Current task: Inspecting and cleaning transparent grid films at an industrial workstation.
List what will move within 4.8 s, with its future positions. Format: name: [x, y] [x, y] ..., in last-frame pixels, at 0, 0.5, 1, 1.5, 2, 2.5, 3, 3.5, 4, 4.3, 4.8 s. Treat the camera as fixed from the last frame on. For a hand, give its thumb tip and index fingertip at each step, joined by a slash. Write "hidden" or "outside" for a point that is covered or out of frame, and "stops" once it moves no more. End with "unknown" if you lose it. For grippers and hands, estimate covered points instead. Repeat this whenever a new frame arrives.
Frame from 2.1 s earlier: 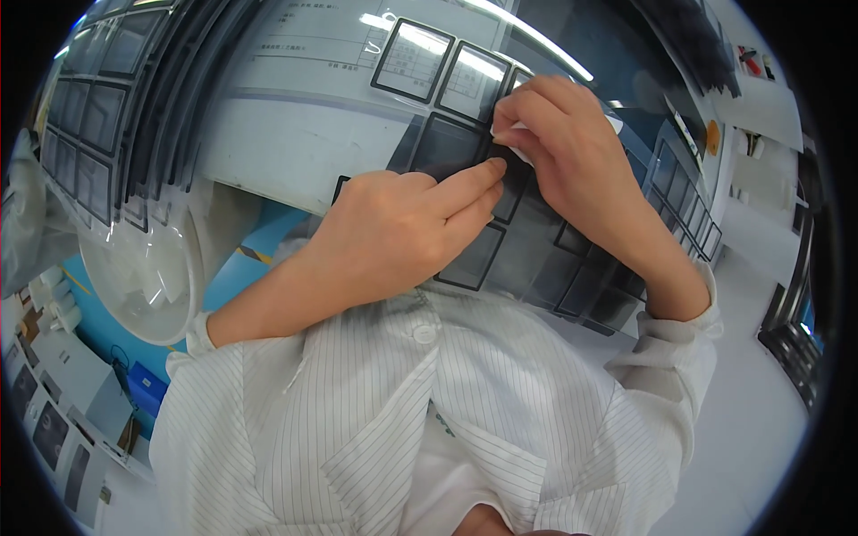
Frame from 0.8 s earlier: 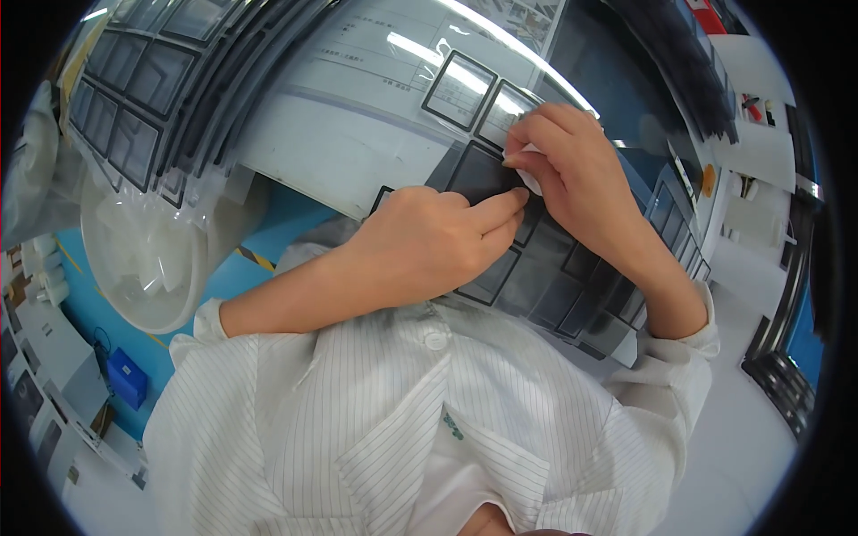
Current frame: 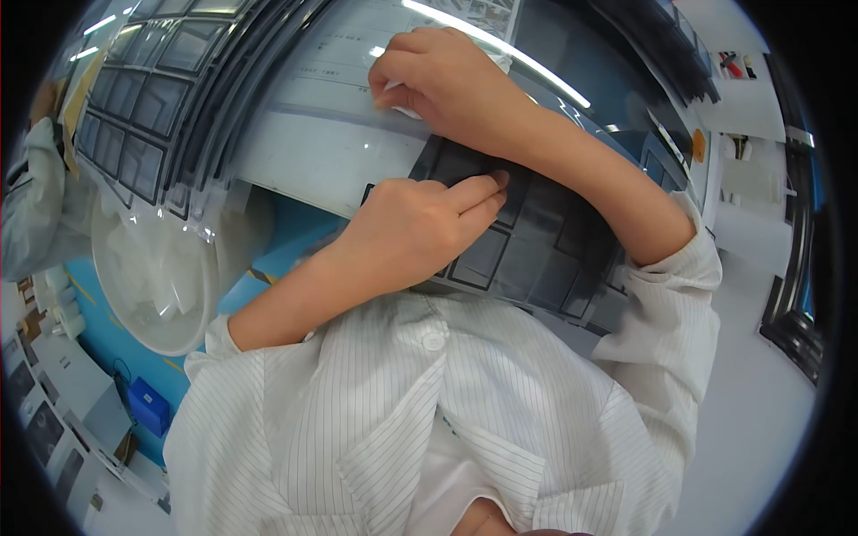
white wiping cloth: [405, 109] [585, 193] [643, 220] [643, 223] [603, 202] [608, 214] [551, 236] [449, 190] [436, 231] [404, 240] [519, 295]
transparent film with partial black grid: [516, 188] [522, 200] [533, 208] [533, 207] [517, 199] [519, 196] [518, 194] [518, 216] [527, 194] [525, 182] [517, 188]
left hand: [466, 217]/[481, 200] [470, 214]/[487, 200] [463, 212]/[487, 198] [464, 209]/[488, 195] [465, 350]/[451, 338] [468, 256]/[473, 304] [467, 248]/[472, 302] [474, 252]/[477, 302] [466, 257]/[467, 291] [450, 260]/[459, 270] [436, 288]/[440, 264]
right hand: [396, 97]/[396, 85] [576, 183]/[582, 175] [638, 206]/[646, 203] [608, 258]/[615, 254] [547, 243]/[554, 235] [579, 254]/[583, 248] [546, 238]/[552, 233] [429, 176]/[427, 168] [412, 216]/[412, 207] [382, 233]/[379, 223] [532, 319]/[529, 309]

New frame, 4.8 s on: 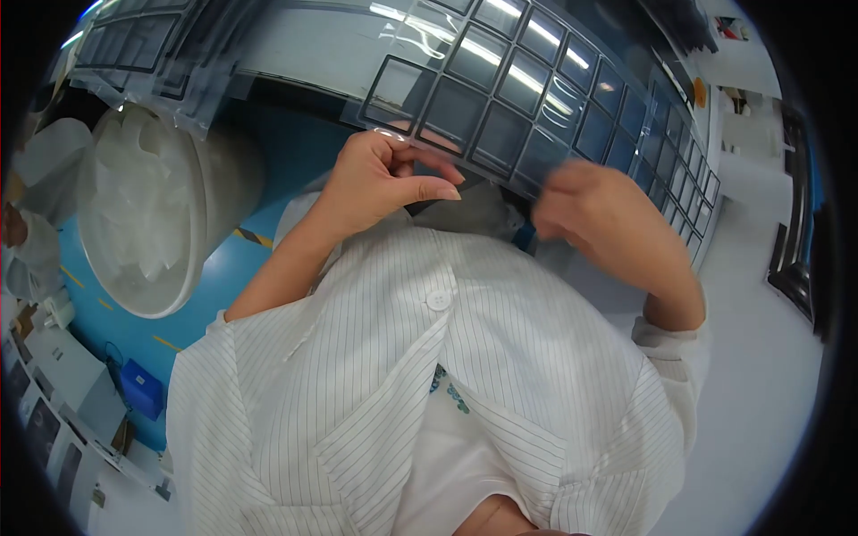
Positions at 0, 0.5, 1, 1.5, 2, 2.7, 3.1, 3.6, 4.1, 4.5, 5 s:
white wiping cloth: [539, 200] [620, 260] [611, 291] [600, 209] [606, 234] [781, 275] [767, 179] [716, 120] stops
transparent film with partial black grid: [534, 94] [550, 107] [552, 112] [537, 120] [538, 122] [511, 127] [512, 130] [514, 125] [550, 120] [543, 99] [643, 177]
left hand: [449, 196]/[453, 172] [505, 216]/[505, 213] [506, 186]/[510, 224] [487, 204]/[484, 233] [487, 213]/[487, 232] [411, 195]/[425, 194] [294, 80]/[325, 121] [397, 28]/[384, 57] [368, 17]/[376, 27] [354, 18]/[364, 20] [611, 120]/[583, 127]
right hand: [555, 231]/[553, 218] [619, 246]/[624, 240] [624, 290]/[628, 284] [614, 195]/[622, 189] [618, 219]/[626, 212] [802, 297]/[802, 306] [785, 207]/[804, 224] [645, 200]/[645, 209] [612, 197]/[619, 188] [623, 178]/[640, 142] [727, 209]/[717, 205]

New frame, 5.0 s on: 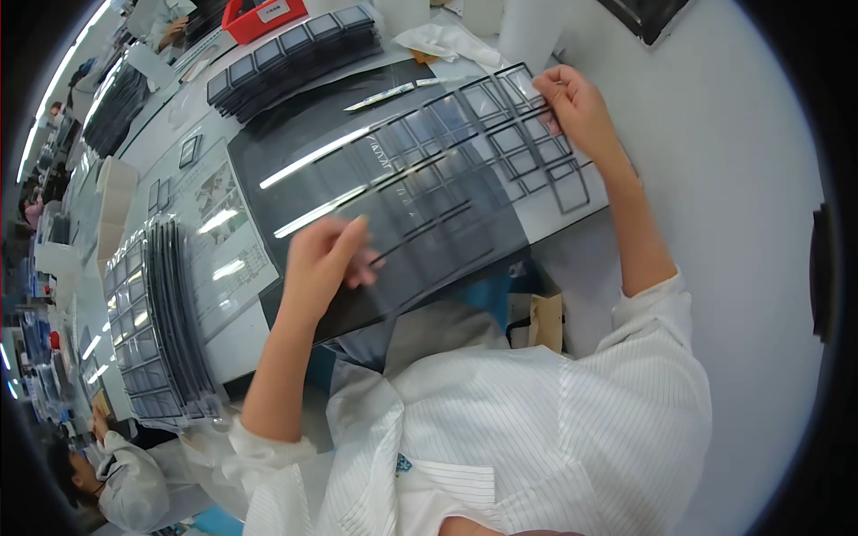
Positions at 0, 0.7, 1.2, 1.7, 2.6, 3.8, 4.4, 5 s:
transparent film with partial black grid: [456, 181] [493, 144] [493, 140] [492, 126] [361, 273] [361, 273] [359, 295] [332, 315]
transparent film with full black grid: [483, 145] [494, 144] [494, 140] [494, 125] [365, 271] [366, 268] [363, 291] [342, 305]
thin knife with white-taped handle: [385, 95] [385, 95] [385, 95] [382, 96] [378, 97] [451, 174] [417, 207] [295, 346]
left hand: [358, 221]/[362, 241] [420, 174]/[404, 204] [423, 177]/[388, 185] [405, 156]/[362, 138] [272, 296]/[275, 316] [290, 356]/[313, 365] [286, 367]/[309, 370] [293, 359]/[319, 357]
right hand: [536, 79]/[535, 87] [540, 76]/[551, 80] [551, 94]/[580, 112] [586, 84]/[595, 97] [418, 98]/[428, 93] [469, 177]/[453, 171] [432, 206]/[422, 203] [309, 339]/[293, 339]

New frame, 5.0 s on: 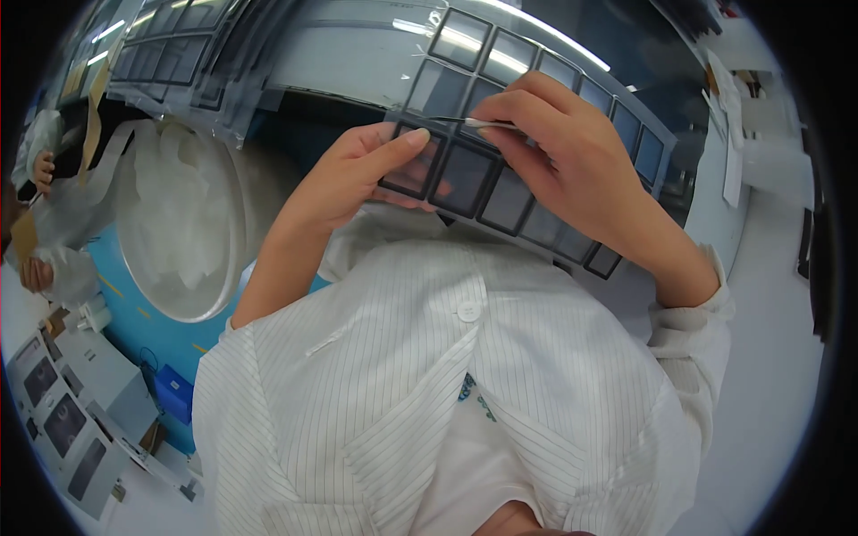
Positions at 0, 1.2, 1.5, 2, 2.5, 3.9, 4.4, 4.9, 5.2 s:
transparent film with partial black grid: [516, 134] [509, 142] [517, 148] [514, 147] [516, 150] [542, 144] stops
transparent film with full black grid: [516, 134] [509, 142] [517, 148] [514, 147] [516, 150] [542, 144] stops
thin knife with white-taped handle: [480, 123] [460, 136] [482, 143] [477, 143] [482, 144] [602, 202] [614, 212] [608, 209] [616, 214]
left hand: [424, 130]/[439, 152] [432, 130]/[450, 155] [440, 135]/[456, 161] [439, 134]/[454, 161] [443, 136]/[455, 160] [446, 145]/[448, 156] [445, 144]/[444, 155] [439, 142]/[441, 155] [439, 139]/[441, 153]
right hand: [500, 133]/[489, 117] [487, 135]/[475, 126] [506, 148]/[490, 133] [502, 146]/[488, 133] [505, 141]/[494, 130] [605, 201]/[597, 191] [617, 210]/[610, 197] [610, 210]/[605, 200] [621, 215]/[617, 206]

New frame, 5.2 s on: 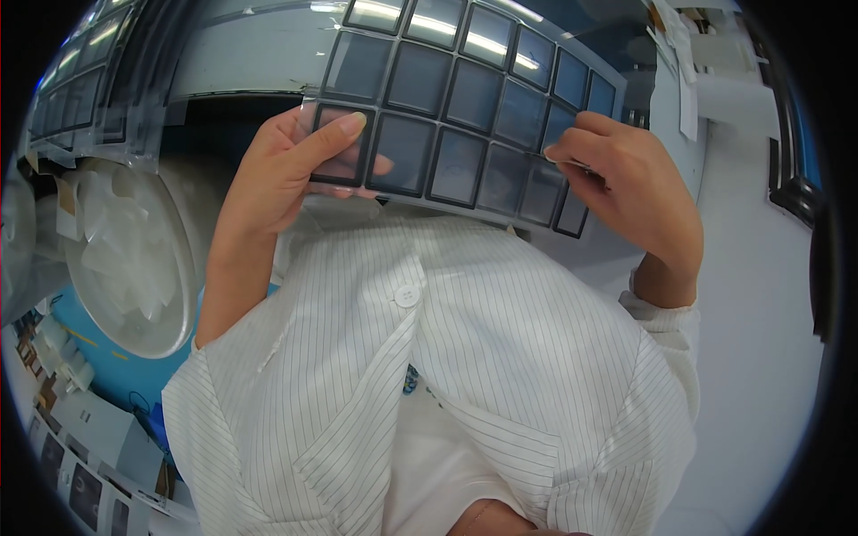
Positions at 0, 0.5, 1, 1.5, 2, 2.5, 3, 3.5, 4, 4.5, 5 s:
transparent film with partial black grid: [476, 100] [477, 105] [519, 77] [519, 77] [519, 77] [511, 70] [506, 71] [504, 76] [505, 78] [474, 125] [445, 120]
transparent film with full black grid: [476, 100] [477, 105] [519, 77] [519, 77] [519, 77] [511, 70] [506, 71] [504, 76] [505, 78] [474, 125] [445, 120]
thin knife with white-taped handle: [568, 162] [594, 184] [638, 165] [708, 82] hidden [533, 188] [532, 193] [532, 189] [535, 188] [544, 245] [507, 112]
single-row strip of grid film: hidden hidden [483, 233] outside hidden hidden hidden hidden hidden hidden hidden
left hand: [355, 114]/[363, 129] [354, 117]/[365, 129] [472, 219]/[469, 213] unknown
right hand: [574, 164]/[568, 154] [597, 185]/[603, 183] [602, 203]/[612, 158] [672, 87]/[668, 71] outside [536, 189]/[534, 139] [535, 169]/[534, 131] [529, 171]/[533, 131] [534, 165]/[543, 138] [532, 219]/[533, 189] [492, 135]/[494, 102]

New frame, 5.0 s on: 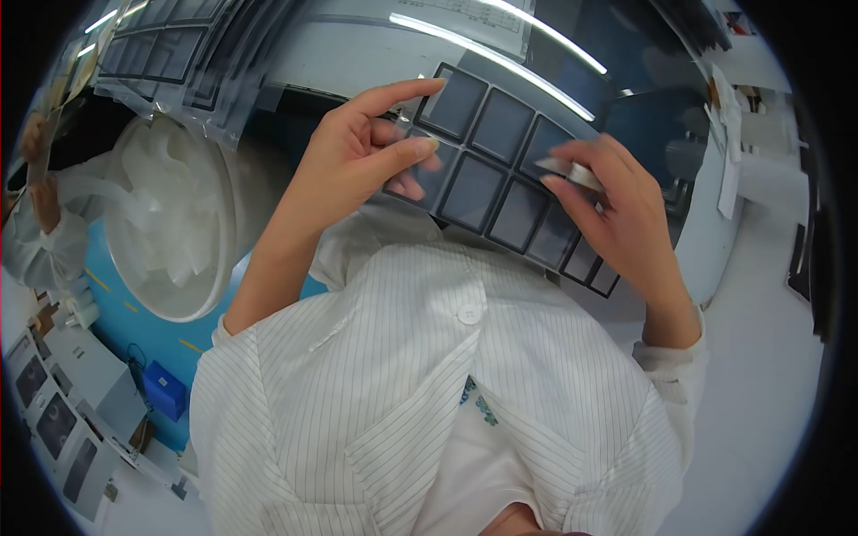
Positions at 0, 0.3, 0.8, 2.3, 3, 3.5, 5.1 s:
transparent film with partial black grid: [516, 170] [518, 176] [516, 175] [484, 203] [484, 190] [493, 171] [531, 183]
transparent film with full black grid: [516, 170] [518, 176] [516, 175] [484, 203] [484, 190] [493, 171] [531, 183]
thin knife with white-taped handle: [570, 172] [494, 117] [504, 115] [426, 124] [470, 141] [532, 171] [640, 245]
left hand: [428, 150]/[435, 88] [434, 152]/[441, 89] [440, 152]/[451, 91] [443, 153]/[454, 95] [443, 155]/[456, 95] [438, 155]/[450, 96] [435, 152]/[436, 88]
right hand: [553, 190]/[560, 160] [480, 149]/[491, 105] [483, 145]/[494, 104] [452, 134]/[435, 121] [473, 145]/[455, 132] [526, 169]/[507, 157] [635, 245]/[627, 232]

